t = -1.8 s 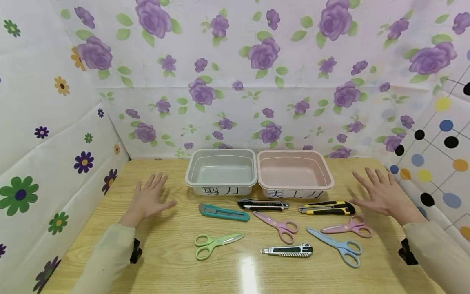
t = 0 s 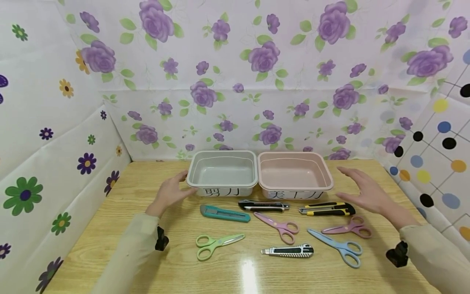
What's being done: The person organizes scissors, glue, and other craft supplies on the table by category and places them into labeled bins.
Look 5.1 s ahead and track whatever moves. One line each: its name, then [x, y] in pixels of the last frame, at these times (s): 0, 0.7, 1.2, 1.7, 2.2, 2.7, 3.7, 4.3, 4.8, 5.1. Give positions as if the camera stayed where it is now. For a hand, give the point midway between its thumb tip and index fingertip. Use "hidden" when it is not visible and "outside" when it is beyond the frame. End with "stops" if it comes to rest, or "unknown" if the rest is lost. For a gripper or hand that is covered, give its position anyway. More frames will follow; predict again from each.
right hand: [331, 180] [312, 190] [298, 206] [290, 219] [286, 228] [283, 229] stops

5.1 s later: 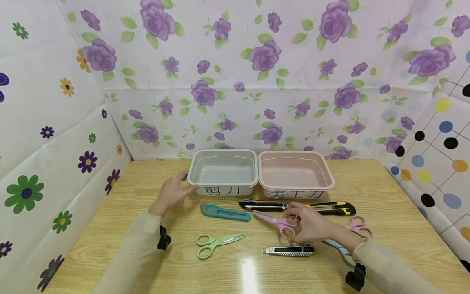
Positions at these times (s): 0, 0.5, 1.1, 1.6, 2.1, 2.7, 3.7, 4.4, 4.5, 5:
pink scissors: [280, 222] [279, 218] [276, 204] [272, 194] [266, 177] [255, 172] [242, 171] [240, 173] stops
right hand: [282, 229] [282, 223] [278, 210] [274, 199] [267, 181] [254, 175] [242, 173] [238, 174] stops

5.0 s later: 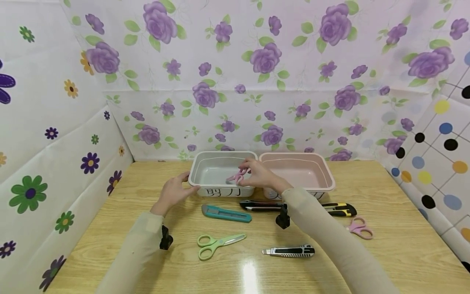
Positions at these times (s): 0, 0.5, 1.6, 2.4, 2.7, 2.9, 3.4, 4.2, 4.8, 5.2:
right hand: [236, 174] [236, 173] [236, 170] [252, 171] [258, 175] [262, 184] [280, 199] [316, 215] [336, 242] [339, 247]

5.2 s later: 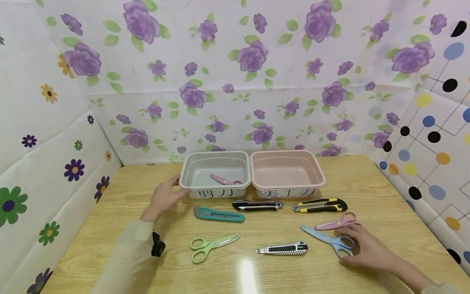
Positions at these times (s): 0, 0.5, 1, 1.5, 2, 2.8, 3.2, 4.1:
blue scissors: [332, 242] [332, 242] [332, 242] [330, 241] [326, 230] [302, 205] [286, 196] [262, 179]
right hand: [330, 243] [330, 248] [331, 248] [330, 244] [325, 234] [302, 209] [288, 199] [265, 182]

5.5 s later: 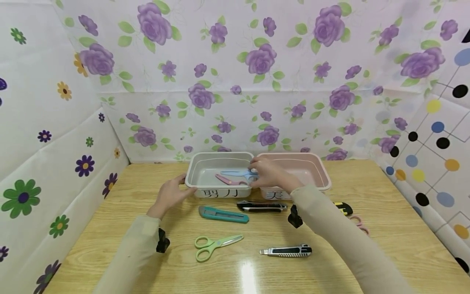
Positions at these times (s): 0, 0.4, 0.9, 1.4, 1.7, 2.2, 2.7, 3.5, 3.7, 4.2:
blue scissors: [245, 174] [240, 173] [240, 176] [237, 177] [235, 178] [225, 183] stops
right hand: [246, 175] [241, 174] [239, 176] [236, 175] [233, 175] [230, 172] [230, 172] [237, 180] [238, 186] [240, 200]

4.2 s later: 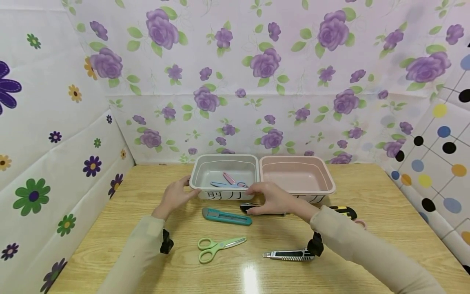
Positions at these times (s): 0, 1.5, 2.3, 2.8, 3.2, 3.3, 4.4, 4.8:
right hand: [243, 202] [231, 236] [228, 241] [228, 240] [226, 237] [226, 236] [227, 233] [228, 232]

